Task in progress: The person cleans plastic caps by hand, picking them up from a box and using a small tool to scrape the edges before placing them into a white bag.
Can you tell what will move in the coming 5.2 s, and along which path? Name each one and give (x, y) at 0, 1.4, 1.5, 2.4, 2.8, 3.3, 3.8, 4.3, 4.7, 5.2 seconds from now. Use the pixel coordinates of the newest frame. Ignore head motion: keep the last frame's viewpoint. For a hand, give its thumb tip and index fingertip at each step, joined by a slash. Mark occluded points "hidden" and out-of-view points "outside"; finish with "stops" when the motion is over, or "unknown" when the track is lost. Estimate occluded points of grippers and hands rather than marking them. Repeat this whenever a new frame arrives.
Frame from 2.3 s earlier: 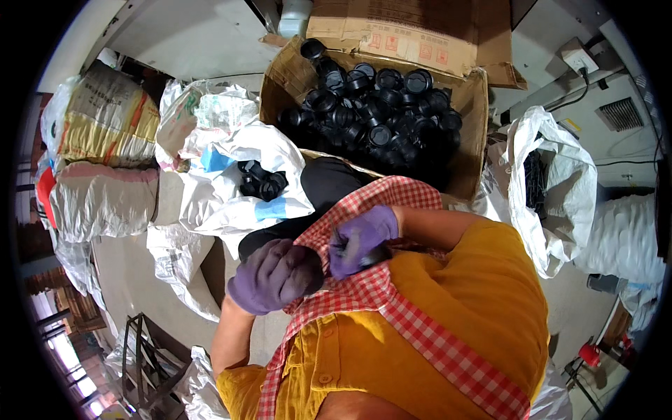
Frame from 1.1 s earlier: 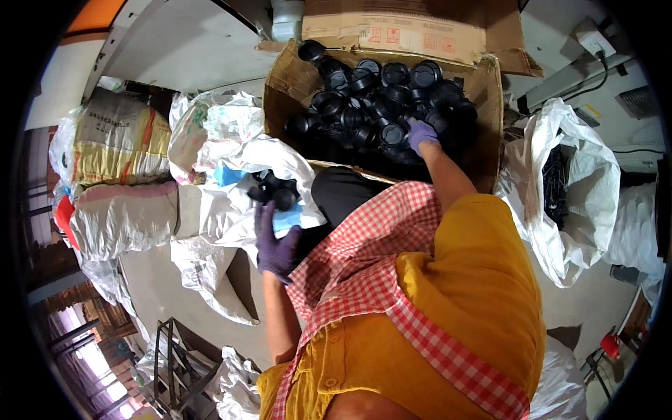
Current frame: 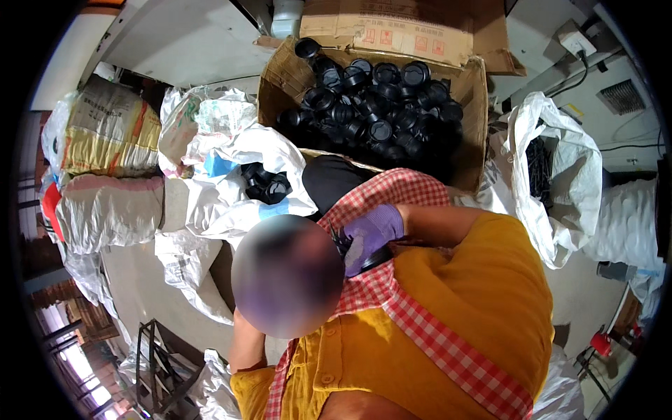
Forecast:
thin black scraping tool: (341, 239) hidden hidden hidden (345, 183) (352, 230) (327, 167) hidden hidden hidden
black plastic cap: hidden hidden hidden (313, 217) (313, 232) (327, 264) (295, 217) (277, 209) hidden hidden
black plastic cap: hidden hidden hidden hidden (360, 213) (391, 246) (324, 215) (293, 214) hidden hidden
left hand: (283, 284)/(281, 262) (295, 219)/(273, 188) (298, 221)/(282, 193) (312, 217)/(311, 193) (315, 233)/(325, 208) (320, 271)/(326, 261) (315, 232)/(307, 207) (287, 215)/(278, 187) (296, 212)/(277, 186) (314, 189)/(323, 173)
right hand: (353, 271)/(346, 270) (357, 134)/(354, 129) (356, 131)/(356, 129) (348, 200)/(331, 181) (336, 211)/(328, 199) (356, 266)/(353, 267) (301, 180)/(303, 192) (370, 127)/(369, 117) (393, 133)/(388, 130) (358, 171)/(344, 162)

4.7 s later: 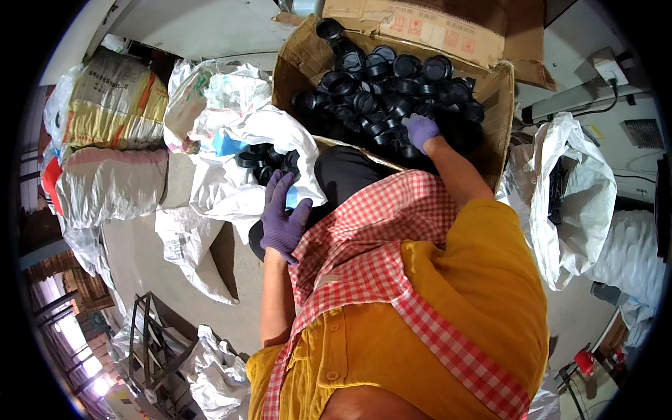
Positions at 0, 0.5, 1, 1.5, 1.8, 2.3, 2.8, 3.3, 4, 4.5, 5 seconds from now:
thin black scraping tool: hidden hidden (352, 196) (355, 237) (348, 242) (403, 146) (371, 199) (427, 185) (500, 168) hidden hidden
black plastic cap: hidden (332, 188) (313, 215) (330, 287) (321, 295) (154, 302) (338, 228) (369, 210) (247, 166) hidden hidden
black plastic cap: hidden hidden hidden (398, 254) (403, 228) (409, 185) (359, 233) hidden hidden hidden hidden
left hand: (306, 204)/(289, 176) (330, 186)/(340, 168) (302, 212)/(316, 198) (313, 279)/(316, 280) (305, 289)/(305, 291) (162, 311)/(145, 293) (351, 240)/(348, 212) (391, 249)/(399, 246) (250, 168)/(227, 158) (253, 183)/(250, 191) (255, 170)/(245, 168)
right hand: (411, 127)/(406, 123) (374, 166)/(360, 155) (338, 213)/(331, 194) (362, 273)/(350, 269) (363, 275)/(320, 260) (386, 171)/(382, 176) (343, 200)/(330, 185) (372, 171)/(374, 169) (514, 131)/(508, 146) (559, 178)/(573, 166) (534, 111)/(534, 101)

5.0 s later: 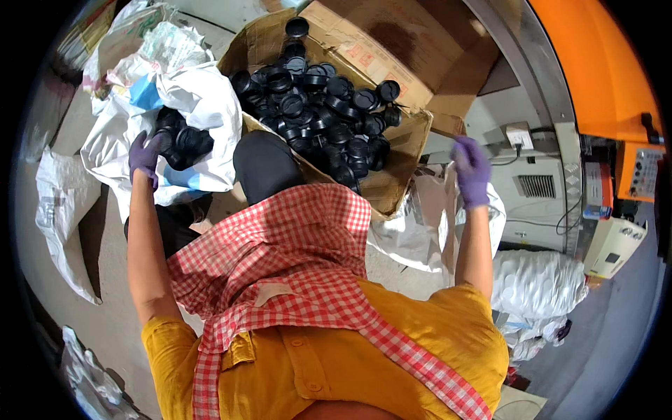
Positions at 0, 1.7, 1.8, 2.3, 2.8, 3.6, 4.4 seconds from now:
black plastic cap: hidden (319, 163) (297, 178) (292, 193) (285, 211) (176, 143) hidden
left hand: (158, 136)/(146, 132) (305, 165)/(305, 147) (298, 168)/(300, 156) (280, 228)/(283, 217) (284, 205)/(294, 180) (197, 161)/(185, 144) (290, 180)/(295, 166)
right hand: (457, 146)/(457, 140) (331, 174)/(328, 149) (307, 202)/(321, 176) (299, 239)/(295, 229) (310, 175)/(306, 183) (300, 133)/(303, 129) (316, 157)/(318, 130)

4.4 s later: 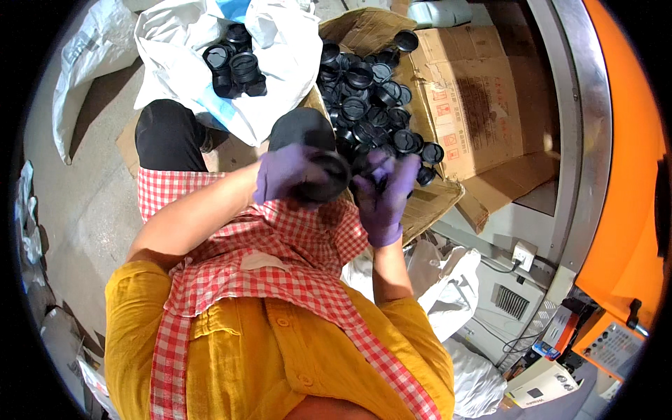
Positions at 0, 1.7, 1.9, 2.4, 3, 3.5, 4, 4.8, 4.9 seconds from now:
thin black scraping tool: hidden (374, 176) hidden hidden hidden (351, 201) (312, 246) (374, 197) (382, 191)
black plastic cap: (322, 176) (311, 178) (338, 177) hidden hidden hidden hidden hidden hidden
black plastic cap: hidden hidden hidden hidden (358, 117) (304, 182) (307, 191) (315, 209) (316, 211)
left hand: (324, 180)/(335, 168) (311, 173)/(326, 149) (325, 176)/(351, 159) (272, 90)/(276, 61) (287, 87)/(288, 73) (308, 177)/(317, 166) (261, 285)/(272, 271) (312, 213)/(330, 178) (315, 214)/(335, 179)
right hand: (363, 175)/(381, 154) (354, 140)/(355, 127) (380, 127)/(382, 115) (341, 114)/(352, 99) (375, 134)/(382, 136) (326, 204)/(332, 192) (307, 275)/(288, 262) (360, 174)/(342, 174) (353, 170)/(352, 159)

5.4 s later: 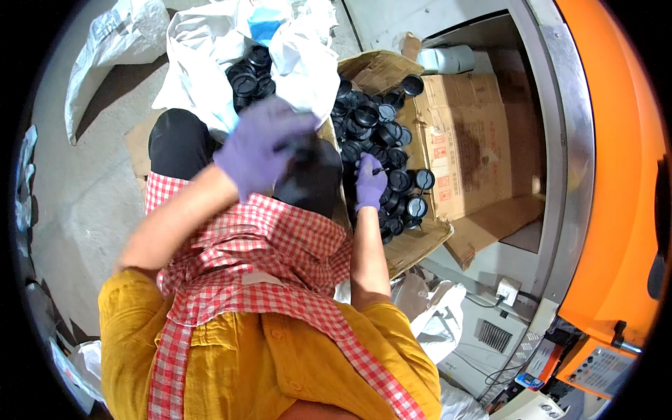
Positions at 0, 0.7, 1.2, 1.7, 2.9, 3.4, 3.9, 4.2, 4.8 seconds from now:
thin black scraping tool: (375, 171) hidden hidden (331, 240) (371, 211) hidden hidden hidden (348, 215)
black plastic cap: hidden hidden (349, 151) (288, 213) (314, 232) (296, 156) (257, 80) (257, 80) hidden
left hand: (290, 154)/(311, 132) (280, 103)/(285, 91) (339, 156)/(352, 117) (293, 217)/(303, 205) (316, 236)/(332, 204) (304, 172)/(320, 148) (282, 107)/(287, 95) (284, 110)/(289, 101) (323, 172)/(332, 157)
right hand: (367, 157)/(363, 156) (349, 119)/(351, 114) (373, 182)/(373, 175) (321, 240)/(318, 213) (351, 194)/(343, 197) (387, 144)/(386, 144) (355, 110)/(362, 102) (360, 124)/(364, 125) (333, 208)/(341, 189)

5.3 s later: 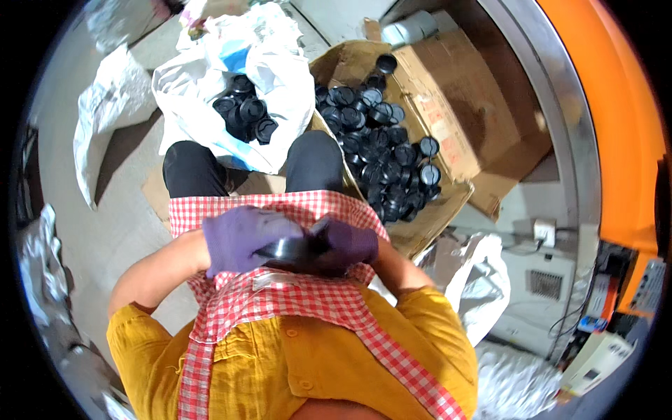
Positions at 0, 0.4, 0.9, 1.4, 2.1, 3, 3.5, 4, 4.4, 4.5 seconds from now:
thin black scraping tool: (354, 198) (358, 209) hidden hidden hidden (287, 239) (333, 172) hidden hidden hidden
black plastic cap: (286, 252) (135, 168) (320, 214) hidden hidden hidden hidden hidden hidden hidden
black plastic cap: (328, 262) (339, 241) (326, 223) hidden hidden hidden hidden hidden hidden hidden
black plastic cap: hidden hidden hidden hidden (351, 135) (236, 270) (280, 193) hidden hidden hidden
black plastic cap: hidden hidden hidden hidden hidden (315, 270) (297, 201) hidden hidden hidden
left hand: (278, 260)/(296, 241) (160, 171)/(182, 143) (308, 210)/(327, 187) (241, 159)/(237, 130) (308, 139)/(308, 117) (222, 270)/(242, 268) (288, 204)/(292, 172) (263, 145)/(279, 108) (229, 164)/(230, 137) (229, 168)/(232, 141)
right hand: (307, 263)/(305, 260) (332, 223)/(326, 227) (340, 151)/(342, 143) (422, 158)/(431, 157) (372, 162)/(371, 155) (294, 266)/(292, 264) (309, 164)/(310, 157) (389, 151)/(387, 154) (429, 173)/(433, 171) (427, 180)/(429, 180)

